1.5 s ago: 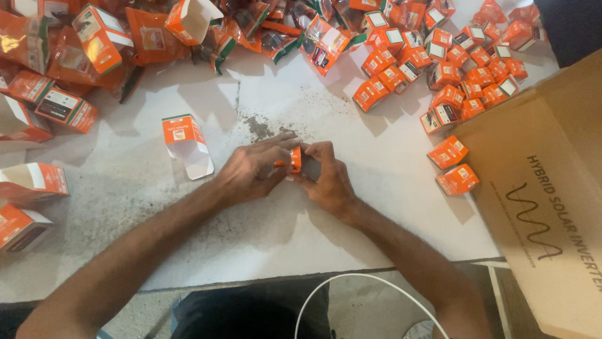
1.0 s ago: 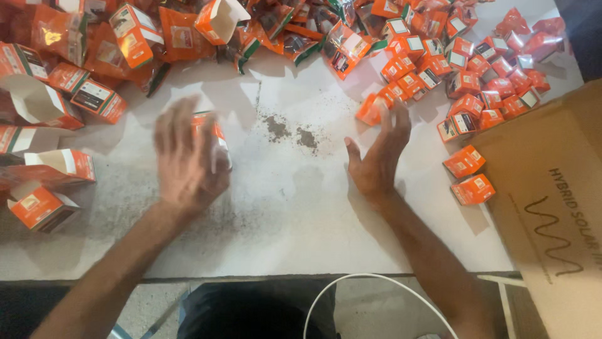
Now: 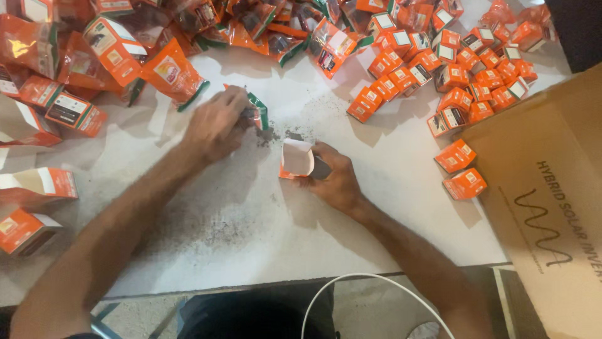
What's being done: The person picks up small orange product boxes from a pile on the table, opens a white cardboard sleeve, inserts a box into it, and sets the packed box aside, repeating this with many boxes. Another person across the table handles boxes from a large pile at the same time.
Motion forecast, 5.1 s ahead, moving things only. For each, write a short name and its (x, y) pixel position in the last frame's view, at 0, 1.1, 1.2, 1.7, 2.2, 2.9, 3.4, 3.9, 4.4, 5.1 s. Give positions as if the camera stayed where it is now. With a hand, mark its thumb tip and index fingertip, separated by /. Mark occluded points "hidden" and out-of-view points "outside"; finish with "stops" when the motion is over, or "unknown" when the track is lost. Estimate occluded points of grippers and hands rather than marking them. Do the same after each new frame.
small orange product box: (297, 162) (305, 164) (300, 162) (289, 161) (291, 165) (349, 108) (346, 116) stops
small orange product box: (115, 49) (115, 49) (115, 49) (115, 49) (115, 49) (115, 49) (275, 149) (296, 156) (308, 170) (299, 162)
small orange and green plastic packet: (250, 107) (299, 164) (295, 163) (287, 161) hidden hidden hidden hidden hidden hidden
small orange and green plastic packet: hidden hidden hidden hidden hidden hidden (236, 64) (258, 83) (300, 176) (295, 165)
large orange plastic pouch: (174, 73) (174, 73) (174, 73) (174, 73) (174, 73) (155, 62) (94, 70) stops
left hand: (245, 119)/(244, 103) (293, 161)/(293, 143) (289, 157)/(282, 136) (278, 157)/(289, 151) (288, 180)/(294, 159) (201, 110)/(198, 81) (273, 166)/(286, 150) (244, 100)/(254, 75) (292, 170)/(300, 160) (292, 161)/(283, 147)
right hand: (294, 181)/(301, 155) (289, 182)/(302, 152) (289, 182)/(304, 149) (295, 178)/(294, 152) (293, 179)/(310, 156) (328, 140)/(346, 110) (309, 173)/(297, 145) (297, 173)/(305, 139) (295, 184)/(297, 156) (289, 185)/(303, 150)

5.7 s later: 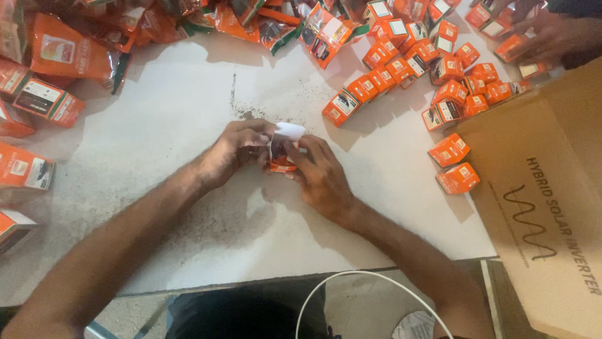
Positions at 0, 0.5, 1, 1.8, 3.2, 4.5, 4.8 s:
small orange product box: (284, 153) (286, 159) (292, 162) (366, 90) stops
small orange product box: hidden hidden hidden outside (281, 160) (268, 159) (264, 160)
small orange and green plastic packet: hidden hidden hidden hidden (278, 188) (266, 162) (265, 163)
left hand: (272, 141)/(279, 141) (288, 178)/(292, 154) (284, 180)/(280, 169) outside (267, 179)/(257, 180) (264, 153)/(266, 146) (264, 152)/(267, 150)
right hand: (292, 174)/(287, 143) (289, 173)/(300, 152) (286, 176)/(301, 147) (307, 125)/(325, 87) (285, 180)/(279, 153) (267, 183)/(275, 147) (272, 180)/(279, 148)

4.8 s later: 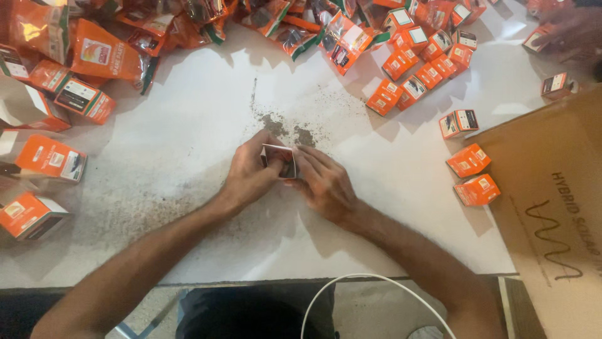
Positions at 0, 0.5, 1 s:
left hand: (281, 154)/(284, 153) (273, 150)/(285, 147) (283, 182)/(291, 159)

